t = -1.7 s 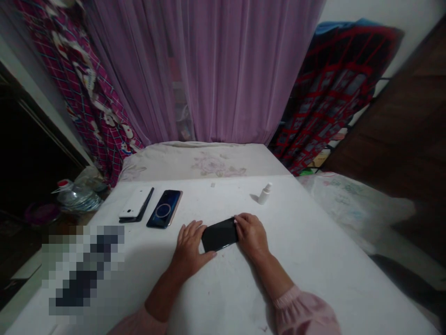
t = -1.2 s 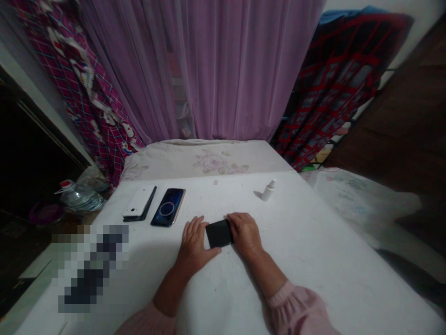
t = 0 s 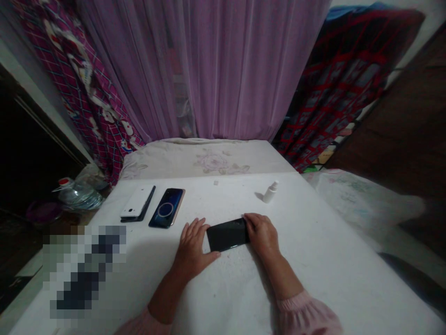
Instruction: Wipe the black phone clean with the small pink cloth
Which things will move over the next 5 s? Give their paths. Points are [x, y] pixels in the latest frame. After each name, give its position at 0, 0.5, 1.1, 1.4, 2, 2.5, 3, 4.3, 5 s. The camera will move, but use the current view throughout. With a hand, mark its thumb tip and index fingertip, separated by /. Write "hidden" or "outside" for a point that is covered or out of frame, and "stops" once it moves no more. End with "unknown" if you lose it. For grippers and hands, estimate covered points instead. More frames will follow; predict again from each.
small pink cloth: [244, 217] [216, 223] [227, 226] [233, 228] [245, 232] [244, 234] [234, 246] [252, 219] [246, 227]
left hand: [214, 251]/[210, 228] [214, 251]/[211, 228] [213, 249]/[211, 225] [212, 248]/[211, 226] [214, 249]/[211, 228] [214, 249]/[211, 229] [218, 247]/[213, 228] [218, 248]/[214, 227] [210, 234]/[208, 230]
right hand: [248, 220]/[242, 216] [221, 225]/[216, 225] [231, 224]/[225, 222] [245, 227]/[237, 223] [251, 238]/[241, 232] [249, 240]/[239, 234] [236, 251]/[229, 250] [252, 220]/[248, 218] [251, 230]/[244, 227]

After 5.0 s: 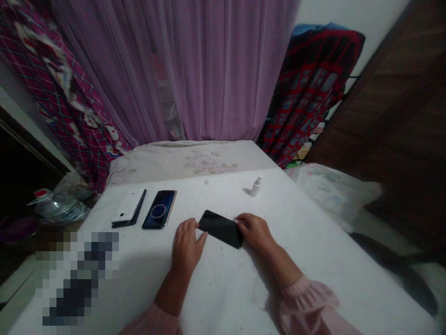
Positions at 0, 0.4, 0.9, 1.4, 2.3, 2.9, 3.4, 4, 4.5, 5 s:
black phone: [221, 229] [213, 231] [211, 227] stops
small pink cloth: [236, 221] [226, 223] [224, 216] [229, 216] hidden hidden [220, 207] [231, 218] [229, 214] [223, 216]
left hand: [203, 231]/[201, 227] [215, 239]/[203, 221] [208, 241]/[205, 217] [206, 242]/[207, 217] [207, 236]/[200, 217] [206, 236]/[200, 217] [207, 236]/[199, 218] [206, 236]/[200, 217] [207, 236]/[200, 217] [201, 240]/[193, 221]
right hand: [240, 223]/[234, 221] [229, 226]/[224, 225] [227, 218]/[221, 217] [232, 217]/[228, 215] [222, 212]/[218, 212] [210, 213]/[207, 214] [223, 207]/[220, 207] [234, 220]/[230, 219] [232, 217]/[227, 214] [233, 223]/[227, 220]

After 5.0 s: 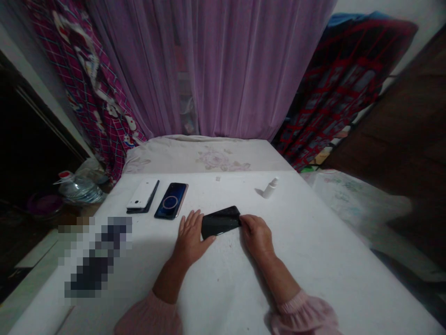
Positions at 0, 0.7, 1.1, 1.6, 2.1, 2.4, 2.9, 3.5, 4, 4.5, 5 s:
small pink cloth: [234, 214] [226, 216] hidden hidden hidden hidden hidden [239, 216] [235, 226] [224, 222] [213, 217]
left hand: [210, 235]/[203, 215] [210, 235]/[205, 215] [210, 235]/[205, 215] [210, 235]/[205, 215] [210, 235]/[205, 215] [211, 235]/[206, 215] [212, 236]/[207, 216] [212, 235]/[207, 215] [211, 235]/[206, 215] [214, 229]/[210, 218] [212, 222]/[211, 219]
right hand: [244, 222]/[237, 218] [229, 219]/[222, 217] [237, 210]/[231, 209] [230, 211]/[224, 210] [213, 219]/[206, 217] [234, 208]/[227, 208] [238, 208]/[231, 207] [244, 221]/[235, 216] [240, 229]/[232, 227] [229, 228]/[221, 222] [221, 223]/[214, 216]

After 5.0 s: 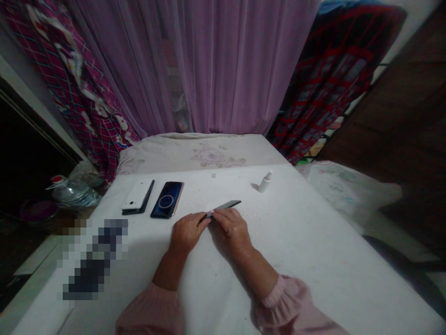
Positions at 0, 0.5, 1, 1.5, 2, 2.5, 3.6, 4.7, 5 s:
black phone: [219, 210] [218, 211] [220, 215] [222, 216] [223, 217] [226, 218] [229, 217] [231, 216] [226, 214]
small pink cloth: [210, 214] [239, 200] [239, 207] [240, 210] [237, 200] [249, 213] [222, 205] [250, 201] [255, 207]
left hand: [209, 218]/[208, 216] [210, 219]/[209, 218] [216, 226]/[212, 219] [217, 230]/[212, 219] [217, 232]/[213, 219] [219, 233]/[216, 219] [213, 225]/[213, 209] [214, 226]/[213, 206] [215, 227]/[208, 210]
right hand: [217, 219]/[210, 213] [245, 203]/[239, 199] [244, 212]/[235, 206] [243, 215]/[237, 211] [236, 199]/[235, 199] [250, 212]/[248, 213] [227, 209]/[221, 205] [253, 206]/[247, 204] [258, 210]/[255, 206]

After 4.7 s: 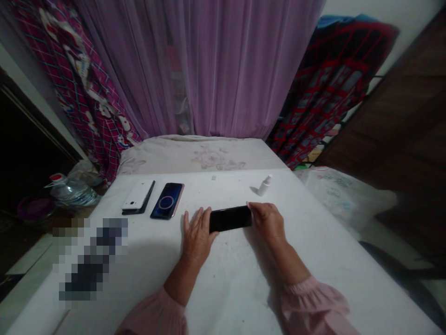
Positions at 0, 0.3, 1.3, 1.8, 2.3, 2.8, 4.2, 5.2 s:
black phone: [230, 219] [225, 217] [225, 220] [227, 220] [227, 222] [228, 221] [227, 222] [227, 228]
small pink cloth: [249, 205] [254, 210] [241, 214] [212, 214] [211, 221] [209, 229] [242, 211] [226, 216]
left hand: [213, 228]/[212, 209] [214, 229]/[207, 212] [210, 232]/[208, 213] [211, 232]/[208, 213] [209, 237]/[207, 214] [212, 238]/[208, 216] [213, 238]/[209, 216] [211, 241]/[211, 218]
right hand: [251, 209]/[246, 207] [257, 213]/[253, 210] [245, 218]/[238, 214] [217, 217]/[209, 215] [215, 215]/[208, 215] [214, 233]/[206, 236] [244, 211]/[241, 211] [231, 217]/[225, 217]

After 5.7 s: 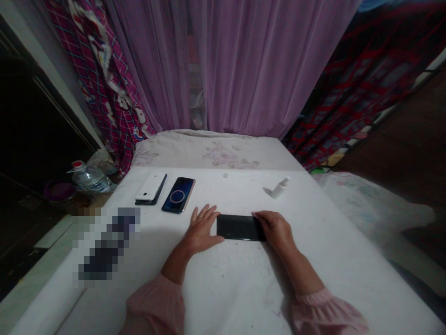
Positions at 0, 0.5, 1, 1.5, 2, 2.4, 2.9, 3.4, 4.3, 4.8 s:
small pink cloth: [254, 215] [258, 236] [235, 235] [255, 231] [228, 217] [249, 214] [249, 225] [233, 227] [248, 219] [248, 216]
right hand: [259, 215]/[253, 214] [265, 241]/[256, 237] [241, 238]/[232, 236] [262, 235]/[253, 232] [233, 220]/[225, 216] [256, 218]/[247, 214] [255, 230]/[245, 225] [241, 232]/[230, 227] [254, 222]/[244, 219] [254, 222]/[246, 217]

